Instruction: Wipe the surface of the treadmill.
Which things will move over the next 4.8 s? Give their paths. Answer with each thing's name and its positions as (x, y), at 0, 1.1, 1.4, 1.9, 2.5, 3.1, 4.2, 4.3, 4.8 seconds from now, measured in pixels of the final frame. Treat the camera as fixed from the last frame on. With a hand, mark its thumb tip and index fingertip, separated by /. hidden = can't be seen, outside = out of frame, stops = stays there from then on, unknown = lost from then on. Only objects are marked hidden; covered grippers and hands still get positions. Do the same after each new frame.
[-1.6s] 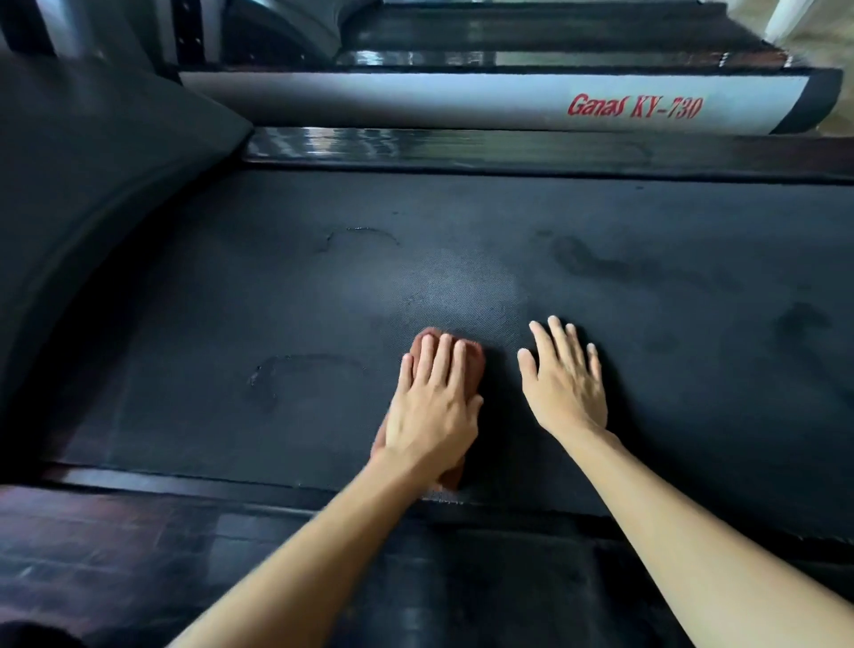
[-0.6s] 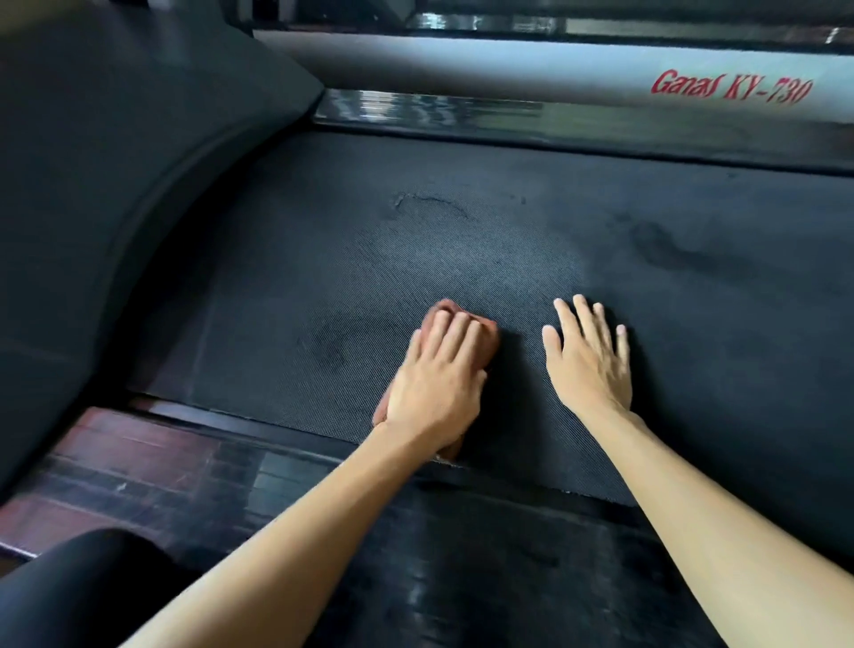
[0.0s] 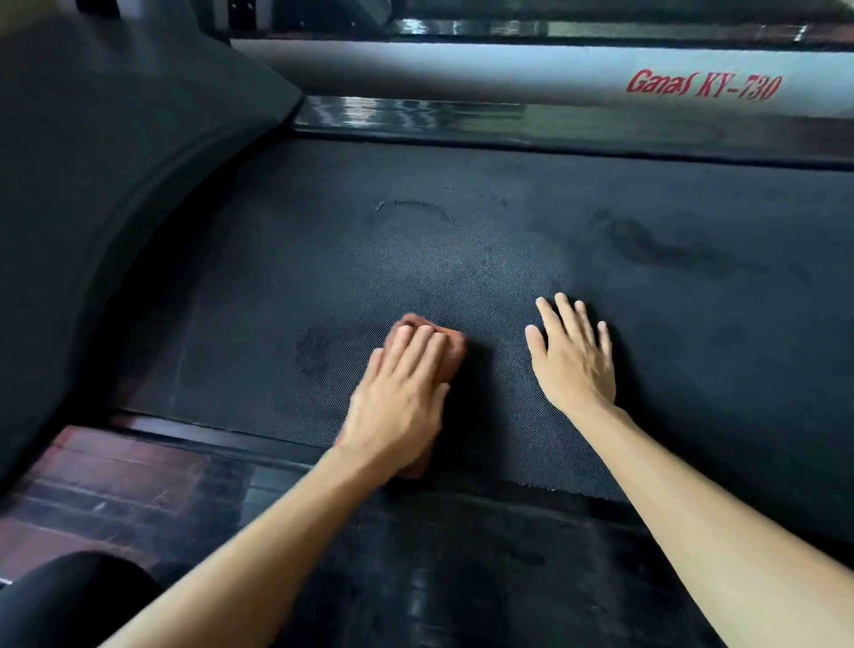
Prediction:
reddish-brown cleaning cloth: (407, 391) (489, 322) (364, 281) (391, 258) (368, 236) (384, 206) (437, 196) (453, 182) (472, 195)
left hand: (429, 383)/(421, 334) (523, 315)/(525, 280) (407, 260)/(391, 241) (415, 241)/(404, 219) (393, 216)/(380, 198) (407, 187)/(397, 173) (467, 178)/(462, 163) (481, 166)/(472, 159) (501, 183)/(502, 162)
right hand: (535, 329)/(546, 301) (575, 279)/(577, 261) (594, 278)/(600, 259) (595, 276)/(601, 255) (562, 254)/(574, 236) stops

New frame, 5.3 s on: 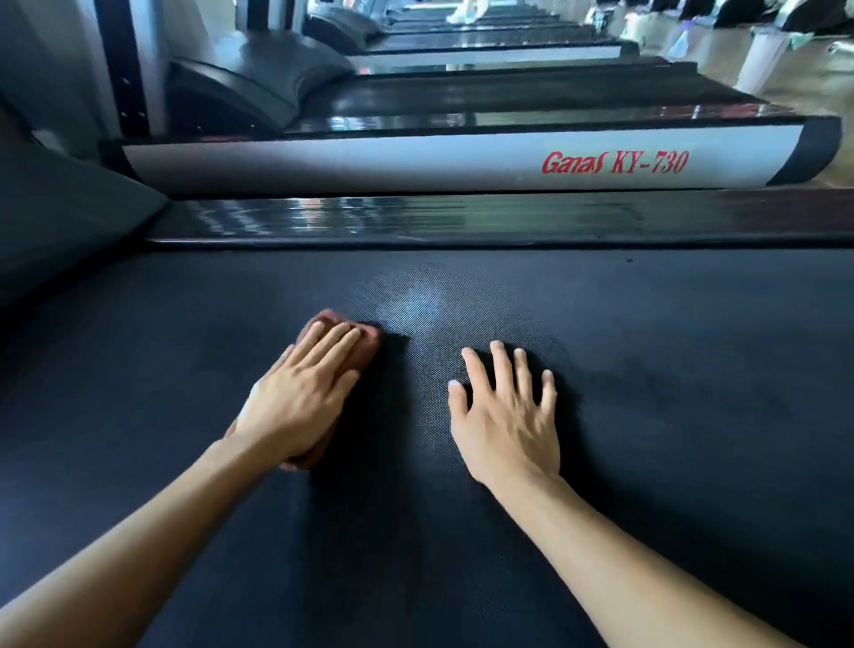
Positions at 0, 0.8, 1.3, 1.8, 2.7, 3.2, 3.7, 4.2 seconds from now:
reddish-brown cleaning cloth: (312, 387) (70, 596) outside outside outside outside outside outside
left hand: (354, 371)/(359, 326) (125, 577)/(148, 489) outside outside outside outside (31, 468)/(36, 411) outside
right hand: (459, 386)/(474, 357) (222, 554)/(236, 516) (211, 591)/(221, 543) (140, 611)/(177, 540) (106, 592)/(150, 523) (101, 562)/(137, 518) (182, 515)/(216, 447) (190, 511)/(213, 448)

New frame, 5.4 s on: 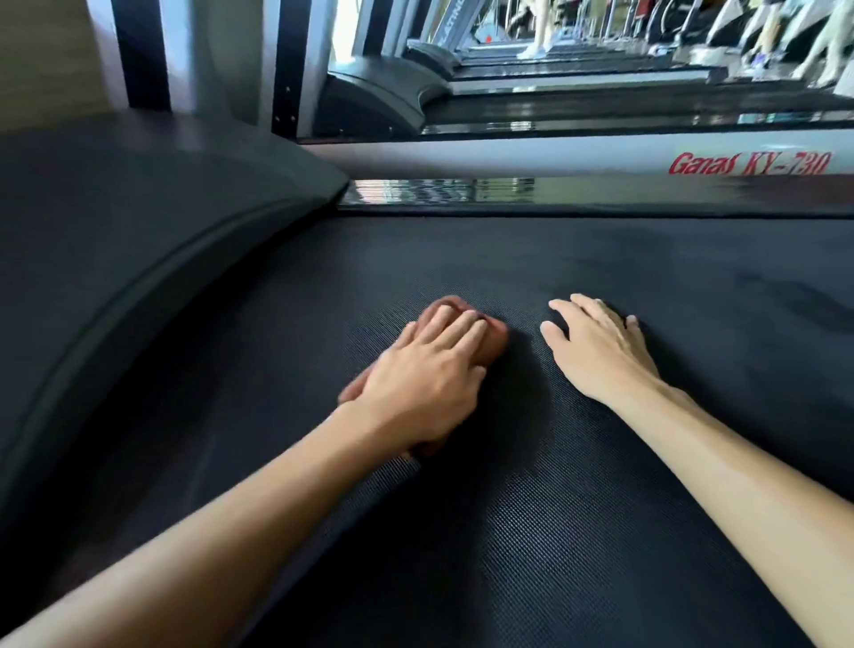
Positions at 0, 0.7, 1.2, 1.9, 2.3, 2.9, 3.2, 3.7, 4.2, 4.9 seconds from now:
reddish-brown cleaning cloth: (430, 371) (423, 344) (491, 302) (411, 266) (525, 274) (517, 250) (415, 243) (402, 249) (328, 242) (257, 292)
left hand: (483, 363)/(486, 315) (466, 339)/(466, 297) (523, 297)/(535, 263) (433, 260)/(429, 236) (553, 263)/(553, 235) (537, 240)/(535, 217) (445, 227)/(431, 208) (440, 241)/(436, 214) (352, 232)/(344, 212) (286, 281)/(273, 254)
right hand: (548, 320)/(555, 299) (551, 324)/(554, 300) (594, 294)/(595, 276) (593, 303)/(598, 283) (593, 301)/(600, 292) (595, 301)/(599, 289) (592, 301)/(597, 290) (538, 285)/(543, 269) (487, 280)/(491, 265) (486, 282)/(490, 261)

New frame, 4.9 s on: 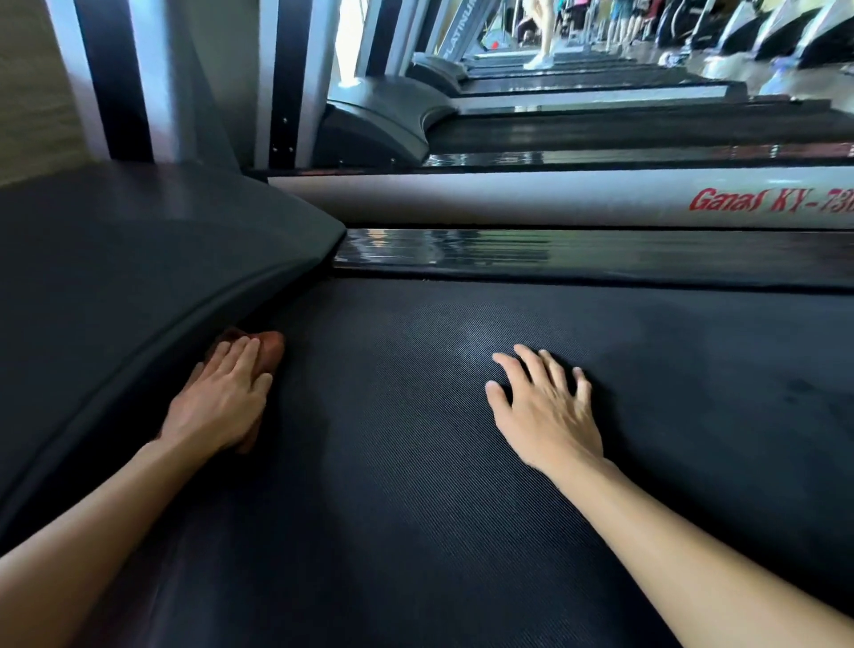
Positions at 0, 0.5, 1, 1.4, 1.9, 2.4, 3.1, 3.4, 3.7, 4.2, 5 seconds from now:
reddish-brown cleaning cloth: (235, 387) (472, 430) (458, 356) (570, 319) (578, 356) (621, 567) outside outside outside outside outside
left hand: (267, 375)/(254, 339) (491, 363)/(505, 372) (401, 390)/(387, 354) (415, 394)/(391, 354) (469, 457)/(448, 404) (501, 584)/(477, 503) (606, 605)/(576, 517) (729, 641)/(676, 540) (789, 630)/(737, 533) (807, 642)/(746, 546) (704, 503)/(666, 441)
right hand: (493, 382)/(498, 351) (526, 390)/(513, 381) (421, 355)/(447, 313) (539, 315)/(560, 286) (545, 349)/(546, 315) (586, 560)/(567, 479) outside/(774, 558) outside outside outside outside/(835, 495)

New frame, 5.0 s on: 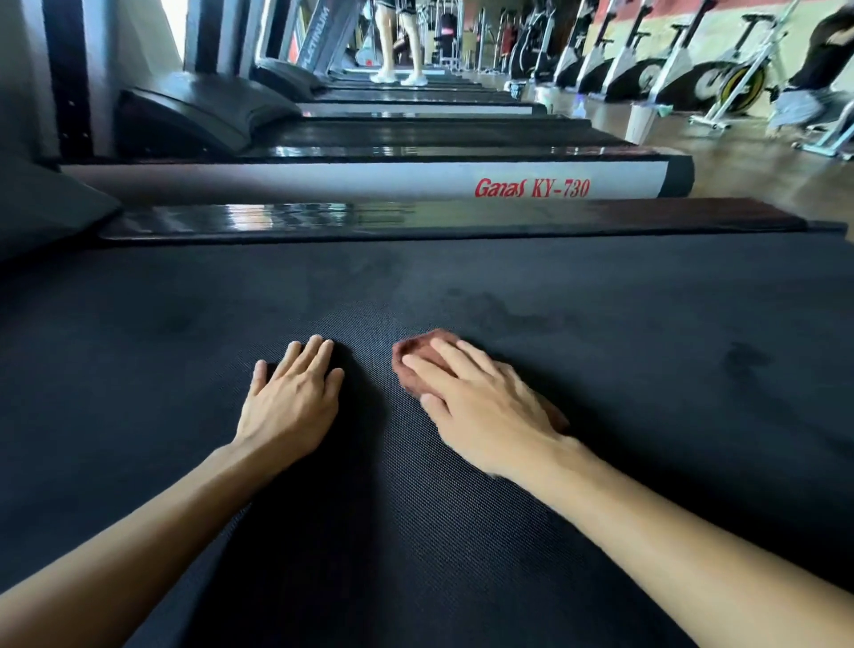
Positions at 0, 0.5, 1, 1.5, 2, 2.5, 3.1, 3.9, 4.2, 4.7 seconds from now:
reddish-brown cleaning cloth: (467, 397) (483, 352) (484, 311) (483, 273) (538, 301) (704, 410) outside (760, 422) (829, 385) (635, 300)
left hand: (336, 367)/(328, 334) (340, 323)/(335, 302) (347, 296)/(334, 276) (347, 294)/(332, 271) (359, 304)/(346, 289) (481, 384)/(464, 341) (608, 395)/(589, 347) (610, 400)/(572, 355) (554, 359)/(523, 328) (509, 324)/(483, 296)
right hand: (416, 384)/(401, 341) (439, 339)/(431, 304) (438, 293)/(432, 266) (455, 273)/(462, 252) (511, 294)/(507, 269) (655, 386)/(639, 341) (820, 470)/(772, 420) (721, 409)/(684, 366) (770, 370)/(748, 335) (602, 294)/(592, 272)

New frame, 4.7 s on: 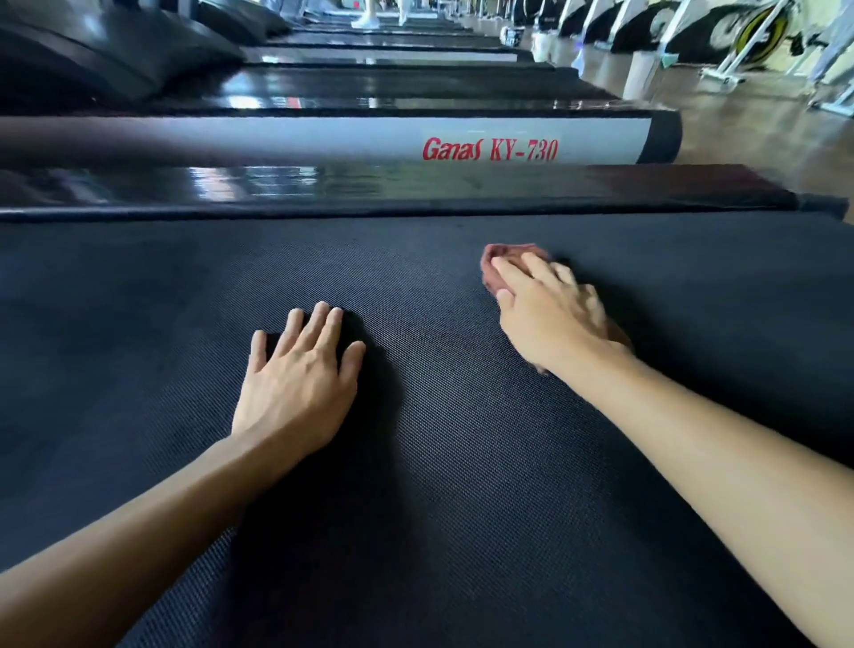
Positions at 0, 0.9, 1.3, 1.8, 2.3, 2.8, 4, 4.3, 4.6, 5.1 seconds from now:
reddish-brown cleaning cloth: (544, 306) (445, 255) (544, 329) (686, 542) (766, 625) (772, 594) outside outside outside (800, 403)
left hand: (356, 344)/(335, 300) (351, 336)/(307, 293) (361, 359)/(324, 323) (445, 444)/(400, 384) (539, 480)/(501, 394) (602, 500)/(524, 409) (618, 526)/(562, 442) (597, 534)/(557, 450) (605, 494)/(560, 420) (573, 416)/(534, 367)
right hand: (501, 298)/(495, 266) (429, 248)/(420, 222) (501, 316)/(486, 280) (611, 522)/(573, 441) (701, 635)/(629, 507) (714, 641)/(648, 525) outside/(816, 545) outside outside (726, 394)/(698, 341)

